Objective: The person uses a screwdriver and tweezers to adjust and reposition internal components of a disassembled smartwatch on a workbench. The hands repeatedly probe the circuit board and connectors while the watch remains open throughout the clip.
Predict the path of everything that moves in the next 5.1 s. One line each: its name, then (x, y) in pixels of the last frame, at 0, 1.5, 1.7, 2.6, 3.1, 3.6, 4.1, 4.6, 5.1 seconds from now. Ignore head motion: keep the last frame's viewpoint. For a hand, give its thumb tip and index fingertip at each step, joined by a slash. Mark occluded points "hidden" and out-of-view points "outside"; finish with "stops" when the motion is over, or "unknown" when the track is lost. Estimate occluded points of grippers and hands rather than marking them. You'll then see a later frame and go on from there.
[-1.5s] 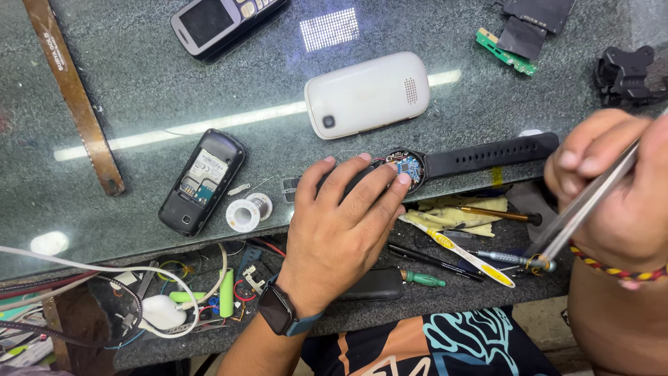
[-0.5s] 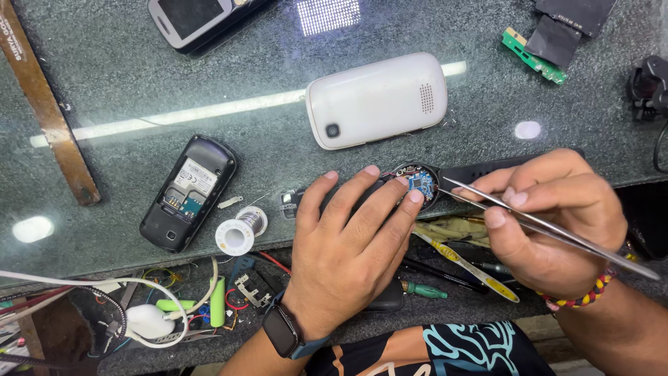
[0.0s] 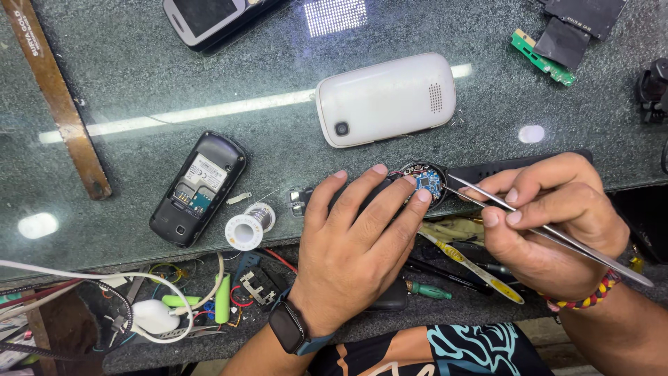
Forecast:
metal tweezers: (548, 230) (520, 252) (523, 247) (520, 246) (551, 219) (517, 241) (509, 237) (527, 222) (542, 229)
left hand: (411, 227)/(425, 193) (422, 231)/(438, 189) (425, 231)/(440, 190) (424, 228)/(440, 188) (434, 225)/(434, 186) (438, 226)/(435, 186) stops
right hand: (482, 208)/(519, 212) (468, 217)/(497, 227) (469, 212)/(501, 221) (472, 216)/(503, 222) (502, 203)/(543, 197) (467, 209)/(503, 211) (460, 211)/(489, 212) (468, 193)/(498, 199) (476, 199)/(509, 206)

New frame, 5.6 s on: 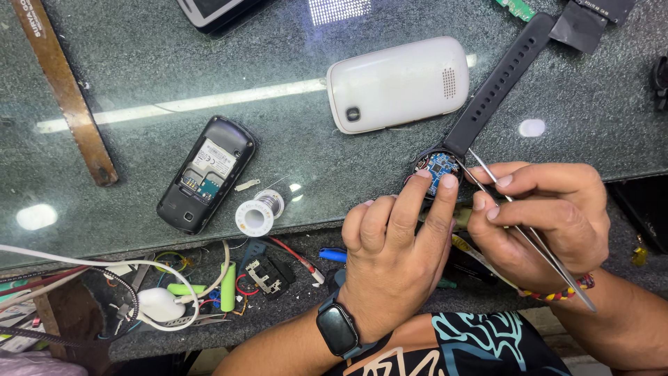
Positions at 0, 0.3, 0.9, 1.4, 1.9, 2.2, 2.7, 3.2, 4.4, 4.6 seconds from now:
metal tweezers: (529, 232) (528, 226) (546, 216) (533, 213) (554, 192) (556, 190) (543, 206) (556, 198) (570, 211) (562, 211)
right hand: (471, 190)/(501, 204) (472, 188)/(499, 202) (484, 183)/(511, 192) (476, 179)/(505, 187) (486, 167)/(509, 170) (492, 167)/(515, 171) (479, 173)/(507, 180) (493, 169)/(520, 174) (506, 177)/(531, 174) (500, 175)/(529, 170)

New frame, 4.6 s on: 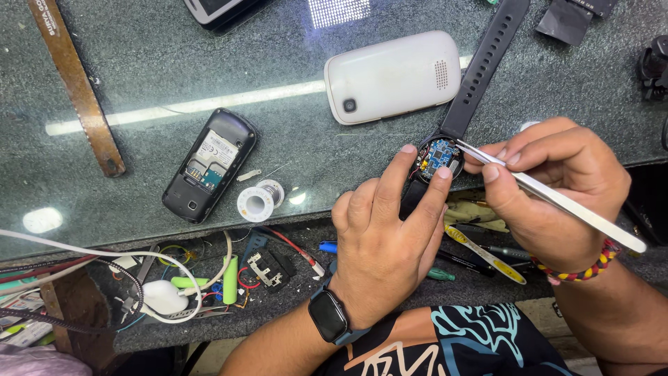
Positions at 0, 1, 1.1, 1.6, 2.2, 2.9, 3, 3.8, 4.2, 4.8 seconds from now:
black smartwatch with open back: (438, 159) (441, 159) (442, 159) (449, 169) (449, 176) (452, 208) (452, 206) (448, 184) stops
metal tweezers: (550, 194) (566, 246) (543, 238) (531, 233) (491, 237) (572, 165) (606, 167) (609, 224) (602, 170) (577, 190)
left hand: (437, 210)/(446, 169) (436, 214)/(447, 171) (436, 214)/(448, 172) (434, 225)/(438, 170) (449, 215)/(451, 177) (457, 259)/(457, 221) (451, 258)/(458, 223) (435, 222)/(448, 190) stops
right hand: (491, 164)/(518, 157) (528, 241)/(540, 251) (509, 242)/(529, 240) (512, 243)/(515, 222) (472, 245)/(475, 223) (591, 171)/(563, 152) (627, 176)/(602, 138) outside/(643, 191) (526, 184)/(565, 153) (505, 196)/(543, 175)

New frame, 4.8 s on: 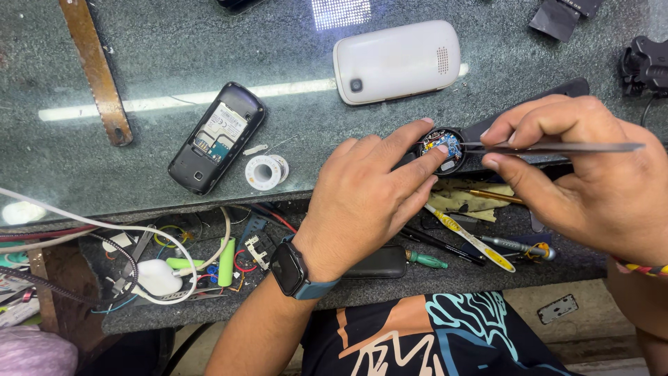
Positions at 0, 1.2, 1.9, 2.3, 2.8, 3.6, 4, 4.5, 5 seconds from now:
metal tweezers: (553, 147) (557, 138) (560, 146) (560, 145) (561, 145) (554, 136) (546, 130) (544, 116) (543, 122)
left hand: (431, 187)/(443, 153) (428, 187)/(443, 152) (429, 186)/(443, 149) (430, 186)/(442, 149) (429, 184)/(433, 160) (429, 176)/(433, 154) stops
right hand: (492, 160)/(524, 134) (491, 144)/(522, 123) (494, 152)/(525, 130) (499, 148)/(527, 130) (507, 149)/(540, 126) (508, 132)/(539, 118) (502, 130)/(531, 113) (509, 120)/(532, 103) (510, 126)/(534, 108)

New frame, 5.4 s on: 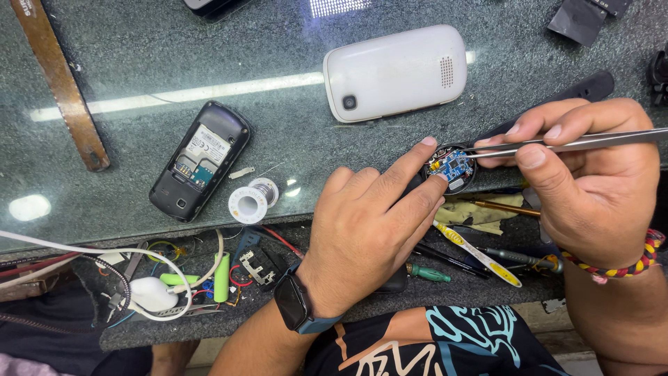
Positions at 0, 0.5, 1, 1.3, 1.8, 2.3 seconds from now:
metal tweezers: (569, 145) (573, 149) (505, 197) (483, 192) (473, 191) (470, 186)
left hand: (435, 204)/(439, 180) (436, 205)/(439, 176) (436, 207)/(426, 141) (434, 205)/(422, 142) (436, 207)/(424, 148) (435, 206)/(434, 143)
right hand: (530, 148)/(559, 128) (544, 151)/(574, 138) (459, 194)/(468, 169) (452, 192)/(449, 157) (452, 191)/(449, 163) (458, 184)/(454, 161)

